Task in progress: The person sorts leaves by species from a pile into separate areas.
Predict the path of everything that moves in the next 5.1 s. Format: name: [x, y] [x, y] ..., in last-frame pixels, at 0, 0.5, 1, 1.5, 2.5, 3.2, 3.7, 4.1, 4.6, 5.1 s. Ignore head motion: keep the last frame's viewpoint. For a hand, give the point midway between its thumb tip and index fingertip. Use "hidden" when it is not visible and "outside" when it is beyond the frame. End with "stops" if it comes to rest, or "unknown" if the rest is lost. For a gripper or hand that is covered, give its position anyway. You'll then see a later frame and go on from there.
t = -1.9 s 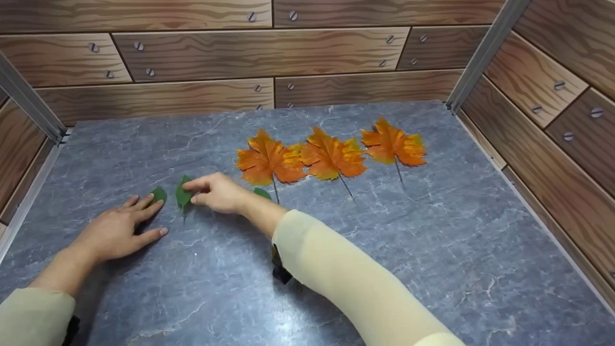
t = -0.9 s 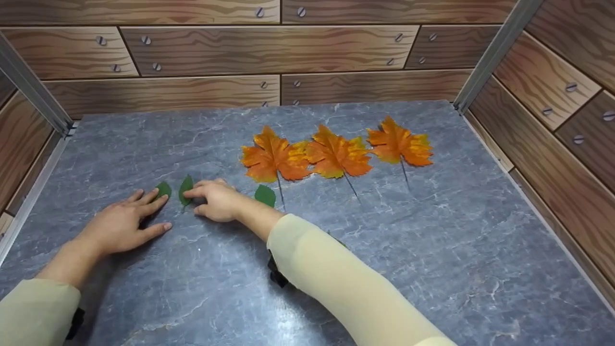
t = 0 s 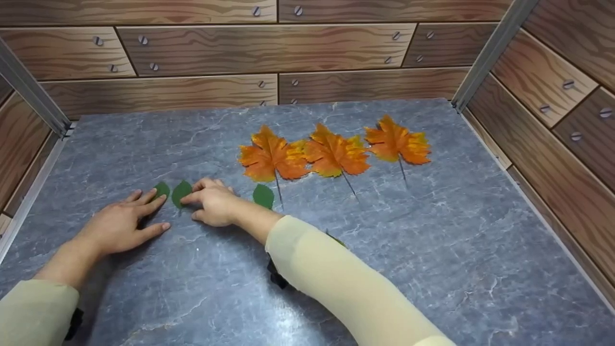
small green leaf: [263, 196] [263, 196] [263, 196] [263, 196] [264, 196] [215, 187] [203, 198] [205, 196] stops
right hand: [198, 212] [210, 189] [257, 174] [269, 193] [269, 200] [225, 185] [215, 196] [217, 194] [218, 194] [223, 186]

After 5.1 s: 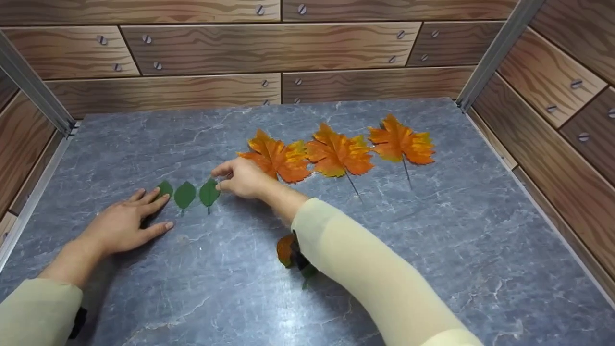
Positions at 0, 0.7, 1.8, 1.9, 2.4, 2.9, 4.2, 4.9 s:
small green leaf: [308, 270] [308, 270] [308, 270] [308, 270] [309, 261] [310, 260] [319, 240] [262, 184]
right hand: [226, 185] [284, 186] [325, 257] [324, 255] [317, 254] [317, 257] [331, 240] [276, 191]

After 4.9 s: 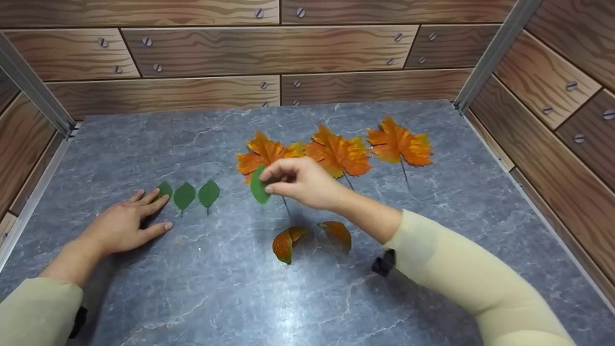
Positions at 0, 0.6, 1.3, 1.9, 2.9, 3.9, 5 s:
small green leaf: [260, 185] [236, 171] [229, 189] stops
right hand: [275, 191] [249, 178] [244, 191] [243, 196] [245, 190] [334, 207] [338, 230]

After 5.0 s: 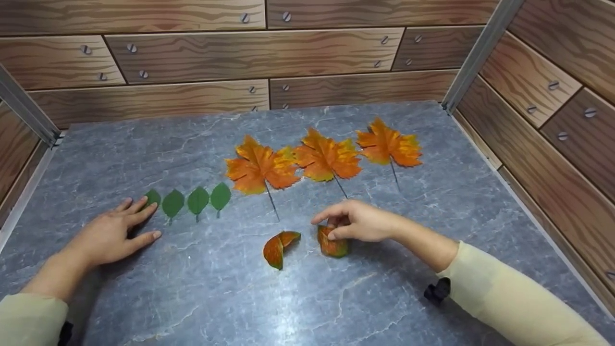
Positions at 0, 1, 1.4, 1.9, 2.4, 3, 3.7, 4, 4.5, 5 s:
small orange-brown leaf: [332, 241] [374, 215] stops
right hand: [329, 233] [376, 211] [377, 212] [382, 208] [387, 227] [387, 230] unknown

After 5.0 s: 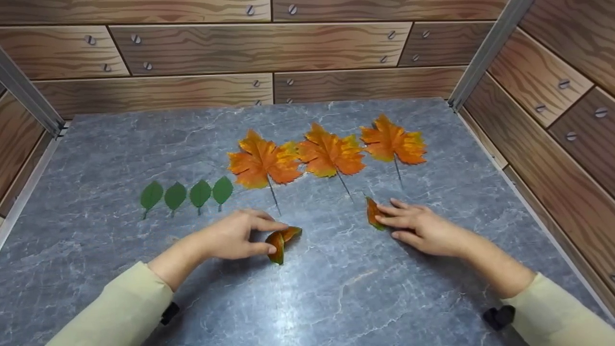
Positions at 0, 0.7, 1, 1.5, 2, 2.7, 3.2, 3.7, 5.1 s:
small orange-brown leaf: [276, 247] [278, 250] [273, 248] [278, 226] [327, 206] [345, 216] stops
left hand: [292, 240] [299, 246] [293, 248] [296, 225] [340, 206] [355, 215] [358, 216] [351, 210] [295, 241]

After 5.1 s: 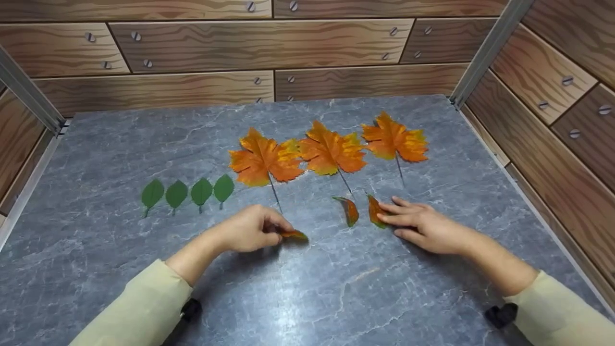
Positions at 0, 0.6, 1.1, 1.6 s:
small orange-brown leaf: [293, 235] [292, 233] [310, 212] [318, 213]
left hand: [296, 239] [301, 220] [324, 211] [330, 211]

